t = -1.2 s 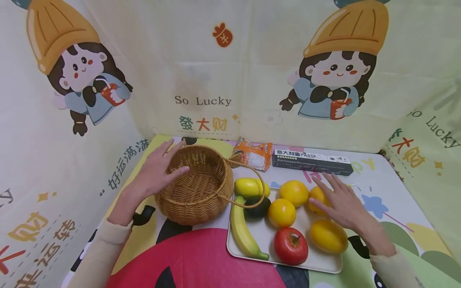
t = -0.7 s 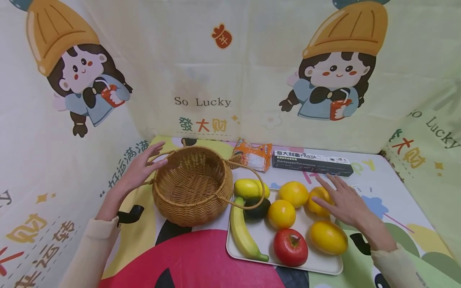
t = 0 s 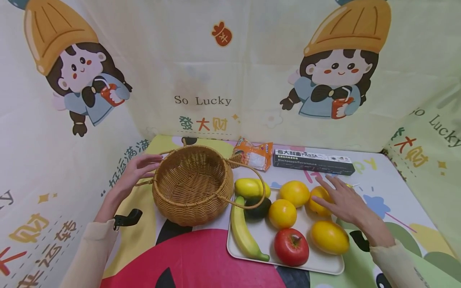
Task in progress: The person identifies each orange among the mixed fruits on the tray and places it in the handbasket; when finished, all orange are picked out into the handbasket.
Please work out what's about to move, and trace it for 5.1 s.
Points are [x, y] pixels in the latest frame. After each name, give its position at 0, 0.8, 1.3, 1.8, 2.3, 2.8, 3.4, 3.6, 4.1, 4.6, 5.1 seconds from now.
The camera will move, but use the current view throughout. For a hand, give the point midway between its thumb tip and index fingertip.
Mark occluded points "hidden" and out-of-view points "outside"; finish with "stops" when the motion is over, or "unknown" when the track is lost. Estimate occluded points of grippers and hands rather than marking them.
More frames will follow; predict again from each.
orange: [320, 201] [319, 201] [319, 201] [324, 199] [327, 195] [315, 184] [277, 166] [264, 160] [223, 162] [195, 169] [185, 174]
right hand: [316, 191] [311, 203] [313, 207] [319, 203] [322, 199] [310, 188] [272, 170] [258, 164] [218, 165] [189, 172] [180, 178]

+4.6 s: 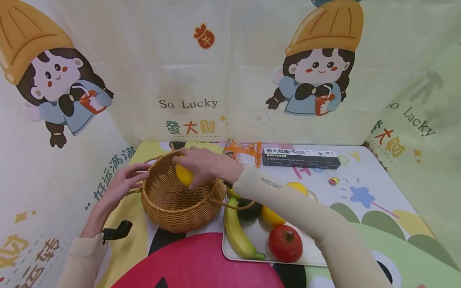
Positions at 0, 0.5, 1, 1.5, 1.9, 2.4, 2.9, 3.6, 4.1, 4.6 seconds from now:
orange: [185, 174] [175, 180] [172, 182] [172, 181] [183, 205] stops
right hand: [179, 177] [170, 183] [166, 185] [166, 185] [166, 184] [169, 185] [183, 175] [240, 175] [273, 183] [284, 194]

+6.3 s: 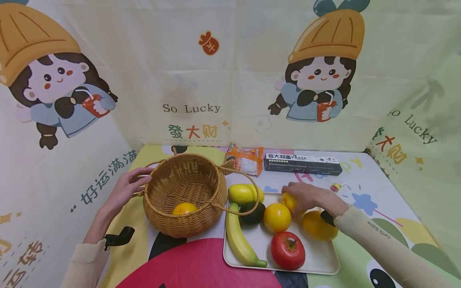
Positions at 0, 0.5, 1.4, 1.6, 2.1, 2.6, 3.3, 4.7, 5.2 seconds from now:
orange: [291, 201] [289, 188] [246, 166] [234, 164] [197, 169] [181, 174] [177, 181] [184, 191] [178, 189]
right hand: [287, 209] [285, 193] [239, 170] [226, 168] [192, 174] [176, 180] [171, 186] [170, 195] [172, 188]

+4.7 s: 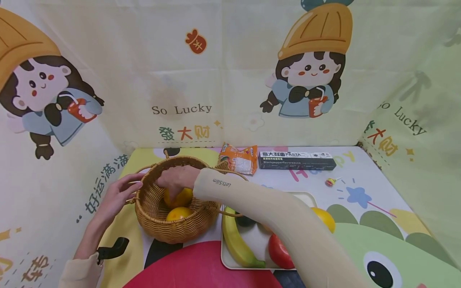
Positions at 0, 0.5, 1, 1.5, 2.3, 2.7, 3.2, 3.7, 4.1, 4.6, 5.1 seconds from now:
orange: [325, 219] [325, 219] [325, 219] [325, 219] [325, 219] [325, 219] [325, 219] [309, 228] [308, 229] [305, 227] [301, 210]
right hand: [164, 200] [165, 192] [175, 182] [208, 183] [276, 196] [296, 208] [305, 223] [305, 232] [306, 235] [307, 234] [301, 214]

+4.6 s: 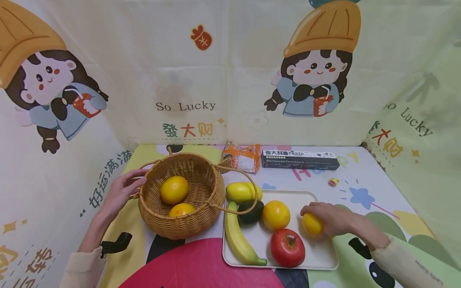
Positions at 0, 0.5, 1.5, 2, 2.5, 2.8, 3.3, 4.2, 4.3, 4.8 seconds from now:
orange: [314, 224] [309, 207] [252, 172] [217, 164] [194, 167] [191, 172] [187, 176] [198, 188] [199, 189] [200, 194]
right hand: [310, 233] [303, 214] [247, 179] [213, 171] [188, 175] [184, 179] [179, 181] [184, 185] [183, 185] [185, 190]

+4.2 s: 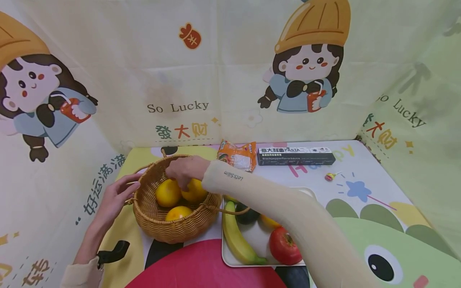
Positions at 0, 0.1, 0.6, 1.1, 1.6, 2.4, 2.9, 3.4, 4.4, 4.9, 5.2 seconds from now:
orange: [269, 222] [269, 222] [269, 222] [269, 222] [269, 222] [269, 222] [274, 216] [270, 217] [274, 209] [267, 196] [254, 191]
right hand: [179, 187] [179, 187] [181, 192] [191, 186] [232, 185] [269, 210] [269, 221] [266, 223] [267, 214] [257, 199] [245, 191]

